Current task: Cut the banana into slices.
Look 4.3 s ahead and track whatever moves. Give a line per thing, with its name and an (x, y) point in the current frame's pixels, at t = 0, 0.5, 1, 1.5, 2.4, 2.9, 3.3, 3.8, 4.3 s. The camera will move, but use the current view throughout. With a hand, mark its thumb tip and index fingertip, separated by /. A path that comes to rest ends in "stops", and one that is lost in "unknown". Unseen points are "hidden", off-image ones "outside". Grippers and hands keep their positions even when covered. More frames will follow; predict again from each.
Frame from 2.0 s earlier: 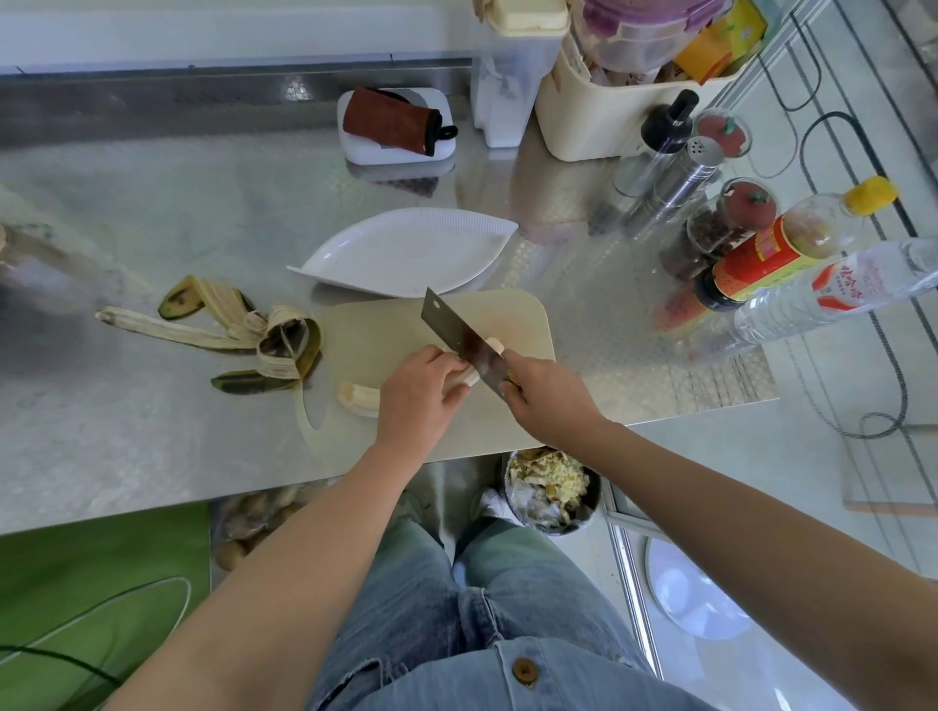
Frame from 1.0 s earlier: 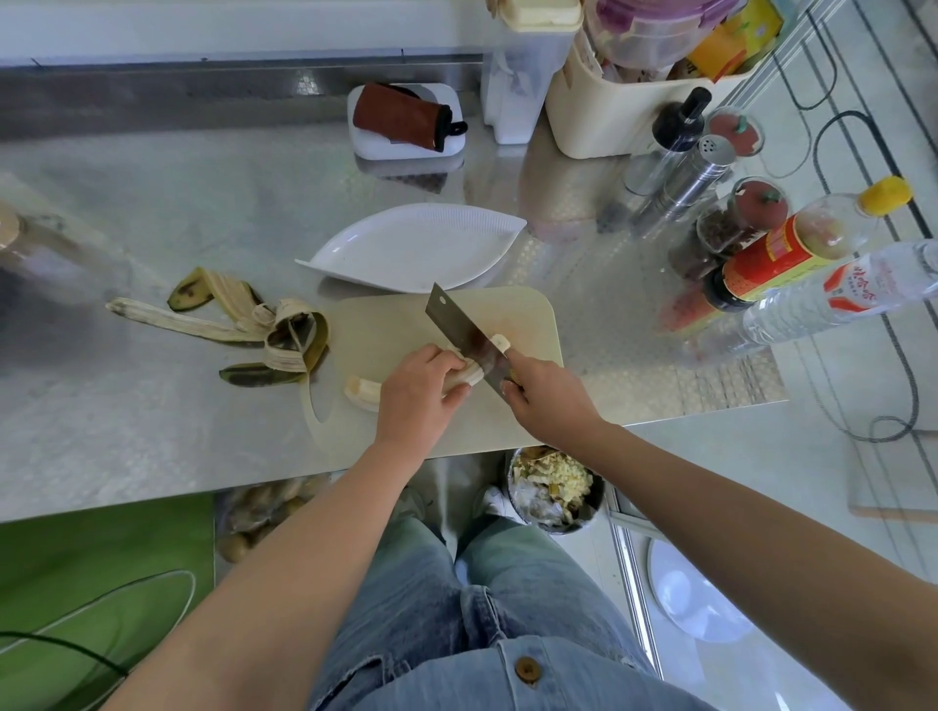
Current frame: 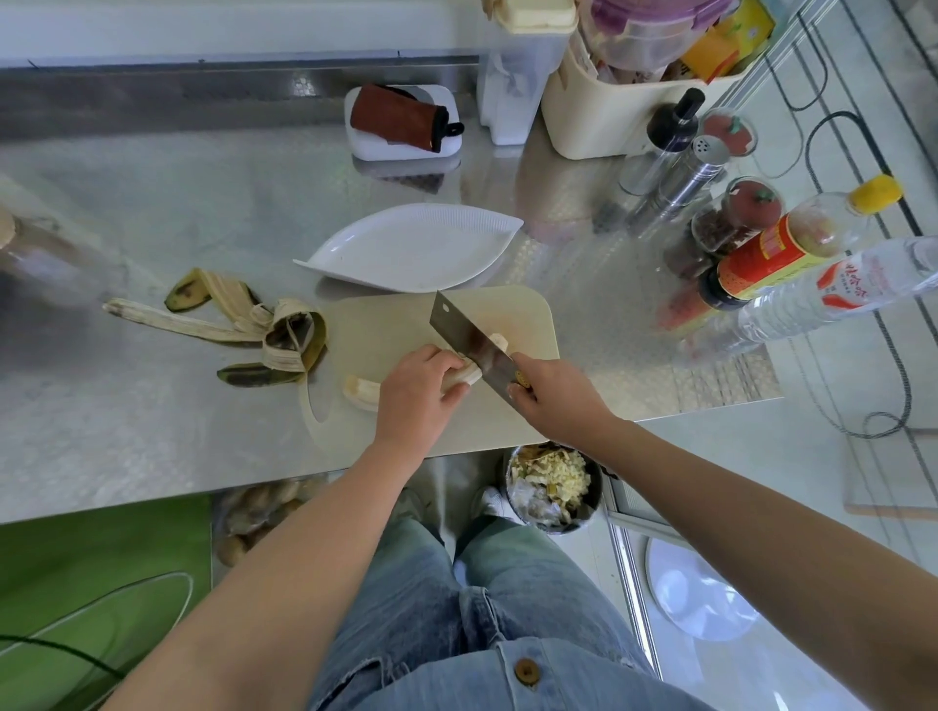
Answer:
cleaver with black handle: (485, 352) (482, 341) (507, 339) (500, 341) (516, 341) (500, 349) (491, 350) (489, 369) (489, 381)
left hand: (462, 387)/(458, 368) (455, 391)/(451, 369) (454, 387)/(451, 366) (473, 383)/(470, 363) (451, 384)/(449, 352) (474, 331)/(496, 354) (450, 332)/(478, 354) (435, 334)/(463, 359) (437, 342)/(457, 368)
right hand: (513, 379)/(513, 369) (514, 369)/(516, 363) (533, 369)/(535, 360) (530, 367)/(540, 369) (542, 373)/(554, 378) (526, 392)/(520, 353) (504, 366)/(475, 331) (486, 351)/(458, 327) (485, 345)/(463, 322)

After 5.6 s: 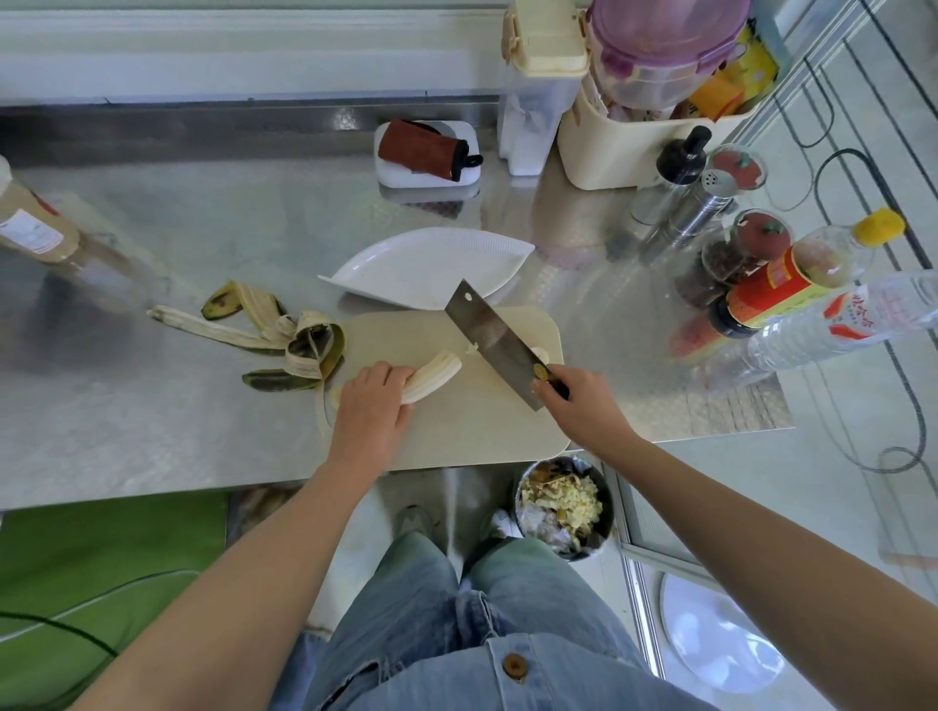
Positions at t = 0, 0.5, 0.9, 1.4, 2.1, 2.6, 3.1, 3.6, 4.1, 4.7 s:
cleaver with black handle: (507, 350) (517, 360) (502, 367) (498, 355) (491, 368) (492, 354) (487, 359) (492, 348) (488, 360) (486, 353)
peeled banana: (409, 388) (416, 387) (434, 390) (426, 392) (424, 390) (429, 392) (423, 387) stops
left hand: (407, 408)/(407, 375) (418, 404)/(423, 373) (447, 410)/(449, 373) (457, 400)/(473, 372) (457, 402)/(472, 375) (457, 402)/(470, 377) (458, 404)/(471, 378) (458, 404)/(459, 378) stops
right hand: (535, 380)/(549, 403) (546, 389)/(557, 414) (528, 396)/(542, 414) (525, 385)/(540, 391) (518, 393)/(529, 407) (519, 381)/(542, 397) (512, 383)/(528, 399) (514, 374)/(540, 393) stops

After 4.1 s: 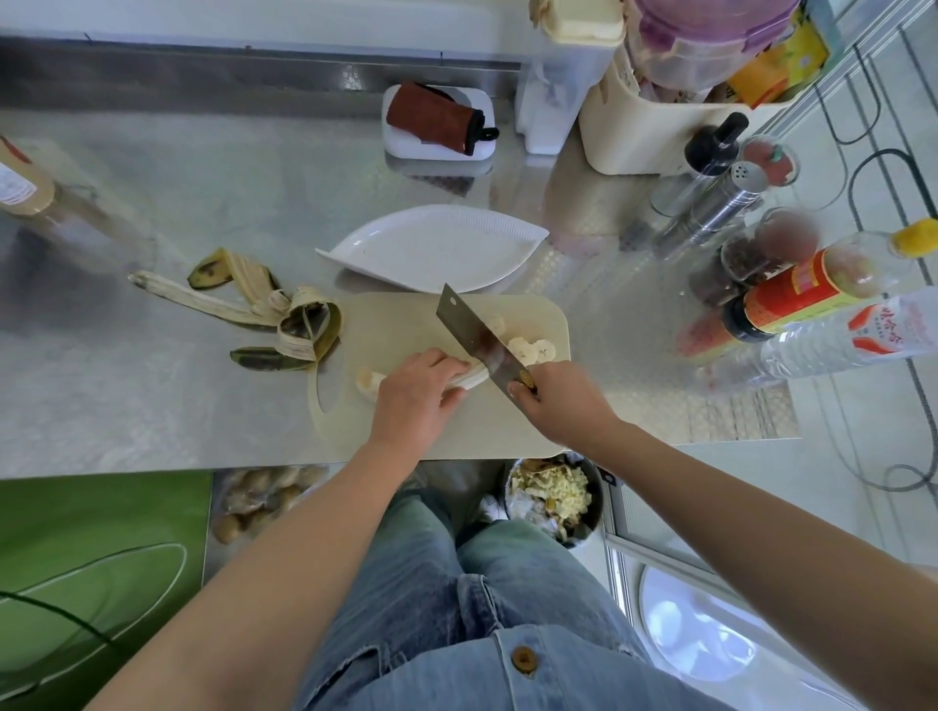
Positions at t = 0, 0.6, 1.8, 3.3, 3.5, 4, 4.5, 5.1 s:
cleaver with black handle: (494, 352) (492, 345) (491, 350) (488, 341) (487, 350) (477, 355) (484, 351) (475, 352)
right hand: (515, 379)/(538, 398) (515, 371)/(543, 394) (513, 373)/(537, 395) (507, 371)/(528, 396) (508, 375)/(534, 400) (498, 386)/(519, 408) (505, 375)/(531, 399) (494, 381)/(519, 404)

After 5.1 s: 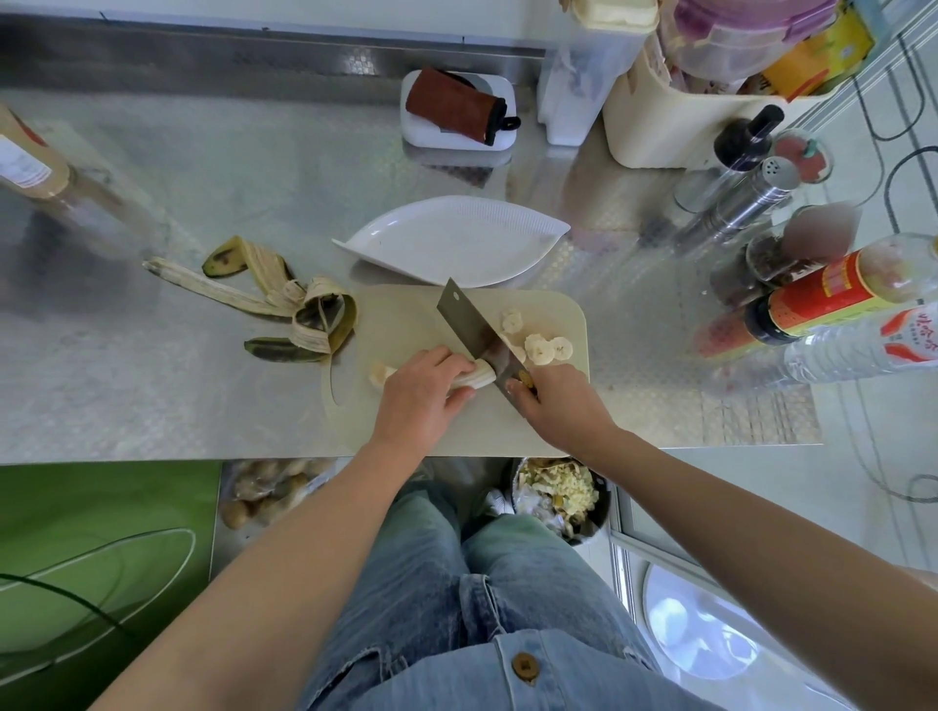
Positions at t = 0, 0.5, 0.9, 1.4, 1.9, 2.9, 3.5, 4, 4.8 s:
cleaver with black handle: (492, 349) (497, 352) (486, 348) (498, 350) (485, 348) (481, 350) (490, 352) (478, 348) (472, 352)
right hand: (511, 378)/(537, 403) (518, 379)/(543, 401) (505, 378)/(531, 401) (519, 376)/(548, 399) (504, 381)/(528, 407) (499, 383)/(526, 406) (511, 375)/(541, 403) (497, 377)/(525, 404) (492, 385)/(521, 409)

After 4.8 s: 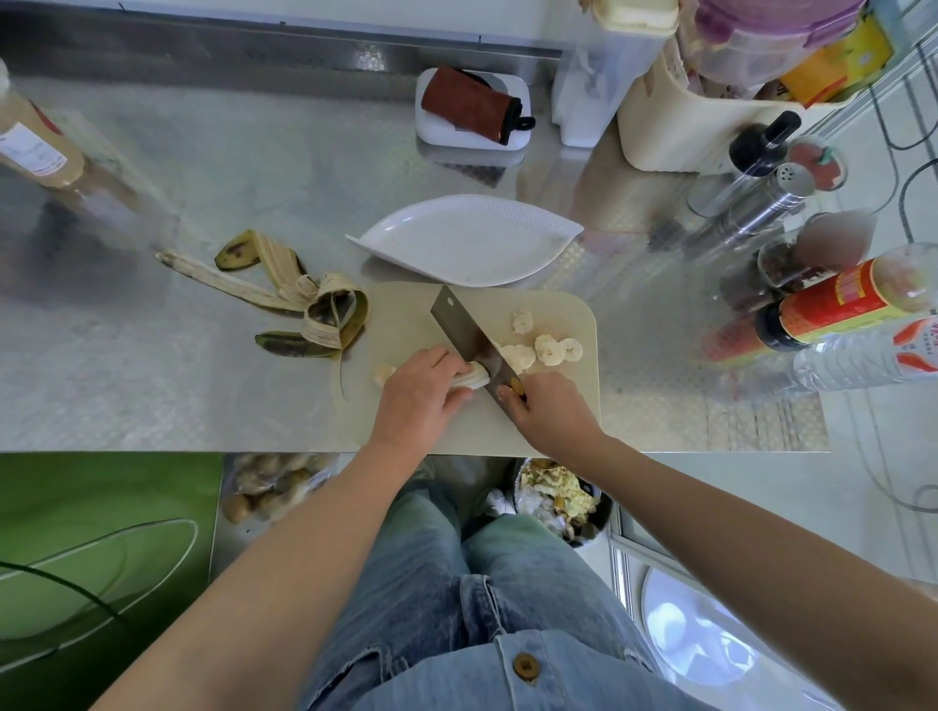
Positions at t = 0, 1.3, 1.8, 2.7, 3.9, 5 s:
cleaver with black handle: (484, 350) (495, 346) (486, 354) (488, 356) (512, 352) (514, 349)
peeled banana: (432, 381) (434, 380) (433, 381) (432, 381) (451, 377) (452, 374)
right hand: (503, 384)/(532, 409) (513, 375)/(545, 405) (508, 385)/(538, 411) (509, 387)/(540, 413) (536, 376)/(567, 405) (537, 372)/(571, 401)

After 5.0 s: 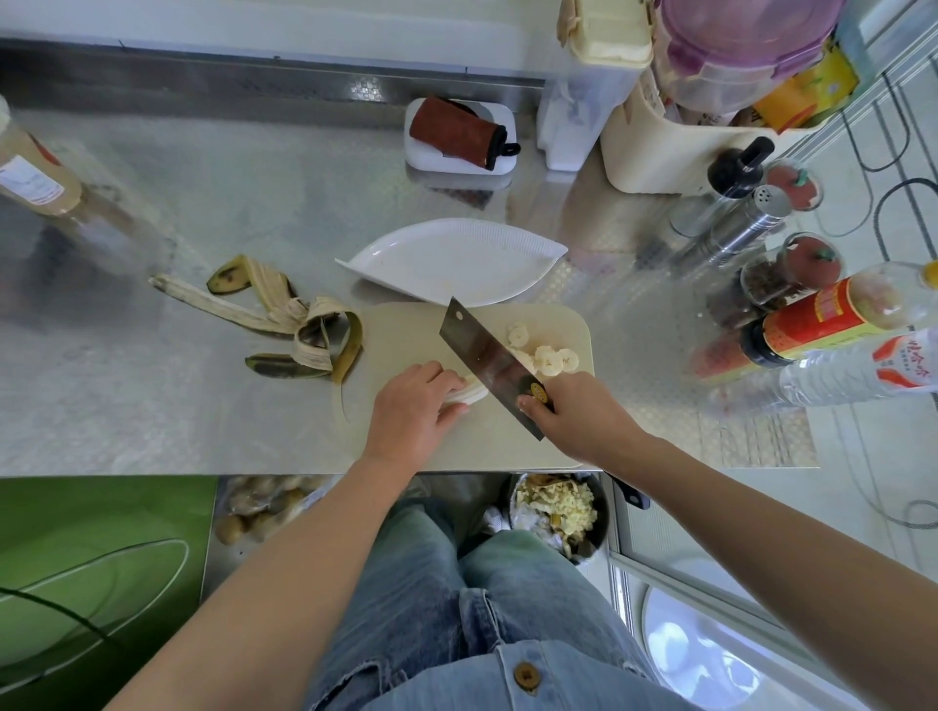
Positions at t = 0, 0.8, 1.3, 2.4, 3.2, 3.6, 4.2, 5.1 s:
cleaver with black handle: (500, 369) (488, 373) (492, 358) (489, 363) (476, 370) (492, 355) (489, 377) (490, 380)
right hand: (523, 392)/(556, 421) (510, 398)/(538, 421) (514, 382)/(547, 413) (510, 388)/(539, 415) (497, 402)/(523, 432) (512, 383)/(545, 415) (508, 401)/(539, 427) (509, 403)/(540, 431)

